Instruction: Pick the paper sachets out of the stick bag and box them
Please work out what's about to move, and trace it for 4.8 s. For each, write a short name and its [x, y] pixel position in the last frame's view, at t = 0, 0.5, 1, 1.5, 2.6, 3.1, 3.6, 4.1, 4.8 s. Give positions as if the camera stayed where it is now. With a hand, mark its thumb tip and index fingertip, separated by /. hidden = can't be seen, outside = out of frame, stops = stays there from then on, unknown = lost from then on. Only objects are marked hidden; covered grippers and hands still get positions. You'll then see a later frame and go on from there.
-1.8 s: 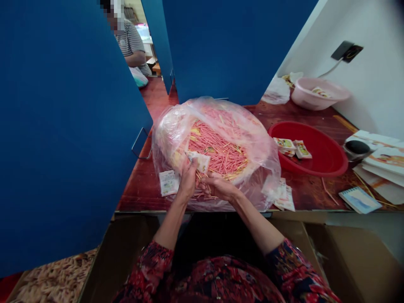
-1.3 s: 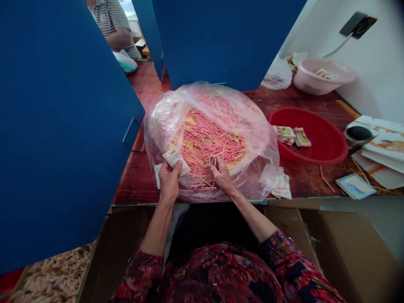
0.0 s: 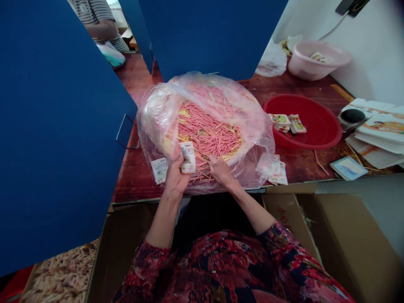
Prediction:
small printed sachet: [187, 157] [184, 158] [194, 169] [196, 173] [202, 177] [200, 165] [209, 167] [237, 167] [272, 167]
handful of pink sticks: hidden [216, 156] [213, 155] hidden [209, 161] hidden hidden hidden hidden
left hand: [184, 150]/[184, 148] [181, 155]/[179, 152] [192, 165]/[191, 162] [196, 169]/[196, 172] [199, 173]/[200, 170] [197, 166]/[196, 160] [205, 169]/[202, 166] [163, 168]/[158, 166] [154, 168]/[151, 167]
right hand: [206, 162]/[209, 166] [214, 152]/[215, 152] [210, 150]/[208, 155] [196, 163]/[204, 168] [212, 150]/[209, 154] [202, 161]/[205, 158] [206, 163]/[209, 165] unknown

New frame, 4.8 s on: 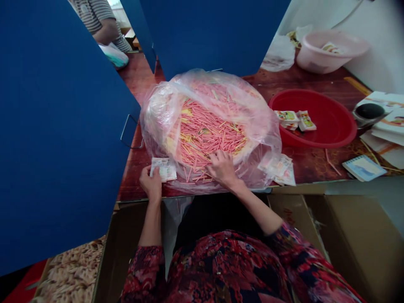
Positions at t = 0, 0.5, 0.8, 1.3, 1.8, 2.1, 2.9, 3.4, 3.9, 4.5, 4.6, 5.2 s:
small printed sachet: [160, 167] [160, 167] [156, 162] [199, 137] [185, 144] [190, 142] [183, 148] [184, 159] [192, 161] [200, 161] [202, 162] [186, 155]
handful of pink sticks: hidden hidden hidden hidden hidden hidden [209, 154] [213, 155] [205, 160] [207, 161] stops
left hand: [158, 168]/[155, 167] [150, 168]/[151, 165] [151, 163]/[155, 160] [193, 134]/[196, 134] [185, 137]/[183, 138] [183, 137]/[186, 136] [177, 144]/[180, 143] [178, 155]/[179, 153] [188, 158]/[193, 152] [195, 156]/[198, 155] [197, 155]/[199, 156] [181, 153]/[183, 152]
right hand: [210, 164]/[211, 158] [205, 162]/[204, 159] [214, 155]/[210, 153] [206, 160]/[205, 159] [211, 154]/[209, 157] [211, 151]/[212, 154] [207, 155]/[211, 160] [209, 154]/[208, 153] [203, 149]/[206, 149] [200, 168]/[198, 164] [200, 171]/[198, 169] [207, 164]/[205, 160]

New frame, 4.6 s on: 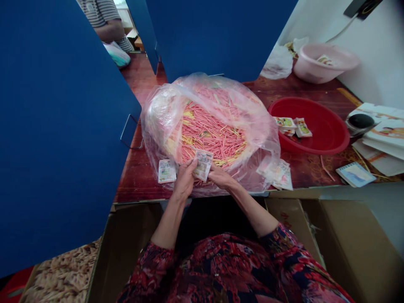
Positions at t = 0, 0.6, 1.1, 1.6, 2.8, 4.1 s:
small printed sachet: [203, 165] [187, 157] [199, 175] [202, 173] [205, 168] [279, 171]
left hand: [199, 158]/[200, 159] [183, 155]/[184, 154] [196, 166]/[199, 166] [197, 171]/[201, 173] [201, 168]/[201, 164] [160, 170]/[155, 171]
right hand: [200, 173]/[198, 172] [208, 167]/[205, 162] [200, 161]/[205, 166] [210, 154]/[213, 159] [209, 163]/[212, 165] [251, 159]/[250, 156]

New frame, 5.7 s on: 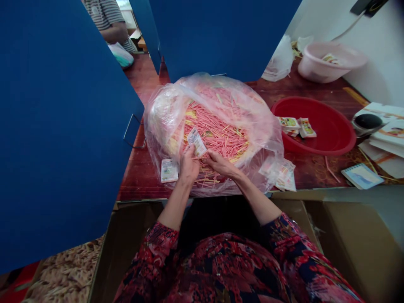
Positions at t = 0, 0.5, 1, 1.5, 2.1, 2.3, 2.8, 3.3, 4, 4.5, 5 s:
small printed sachet: [197, 143] [197, 139] [198, 135] [177, 157] [186, 159] [185, 165] [195, 171] [198, 180] [205, 180] [201, 176] [200, 170]
handful of pink sticks: hidden hidden hidden hidden [209, 158] [208, 163] [208, 167] [209, 165] [213, 160] hidden hidden

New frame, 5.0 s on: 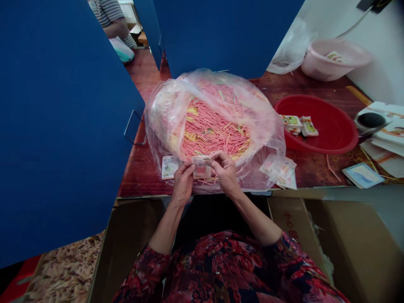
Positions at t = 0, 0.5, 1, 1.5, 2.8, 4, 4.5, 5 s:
small printed sachet: [202, 167] [222, 173] [290, 167] [286, 168] stops
small printed sachet: hidden hidden hidden [169, 166] [149, 156] [189, 159] [191, 162] [200, 161]
small printed sachet: hidden hidden hidden hidden [164, 160] [201, 169] [199, 170] [196, 166]
left hand: [197, 165]/[194, 163] [218, 175]/[216, 171] [169, 166]/[162, 164] [168, 166]/[162, 165] [155, 162]/[153, 164] [189, 164]/[188, 159] [193, 165]/[190, 159] [198, 157]/[198, 156]
right hand: [207, 161]/[211, 164] [219, 165]/[219, 169] [306, 158]/[305, 159] [228, 169]/[220, 159] [221, 156]/[223, 161] [219, 141]/[220, 143] [219, 144]/[222, 142] [201, 162]/[197, 151]

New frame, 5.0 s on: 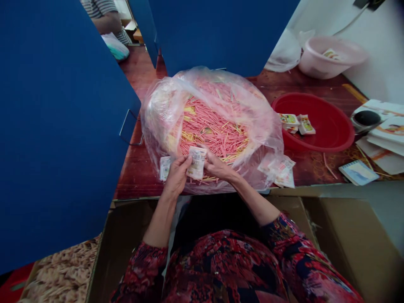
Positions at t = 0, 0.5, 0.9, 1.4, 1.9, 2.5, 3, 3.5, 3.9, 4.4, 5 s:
small printed sachet: [197, 162] [194, 152] [198, 164] [200, 168] [207, 176] [206, 174] [207, 166] [307, 164] [285, 168] stops
small printed sachet: [192, 167] [188, 162] [188, 162] [188, 162] [188, 162] [188, 162] [188, 162] [194, 167] [191, 162] [162, 170] [158, 166]
left hand: [195, 158]/[195, 156] [190, 148]/[189, 148] [196, 161]/[195, 159] [196, 165]/[197, 172] [204, 174]/[205, 170] [202, 169]/[203, 165] [204, 167]/[202, 165] [189, 171]/[179, 168] [190, 167]/[187, 164] [165, 175]/[164, 170] [163, 168]/[161, 166]
right hand: [198, 162]/[194, 151] [219, 154]/[220, 156] [217, 145]/[216, 151] [202, 158]/[209, 164] [222, 139]/[225, 146] [209, 153]/[205, 160] [210, 157]/[211, 160] [314, 160]/[313, 161] [290, 158]/[291, 155] [212, 191]/[212, 187] [219, 161]/[224, 166]

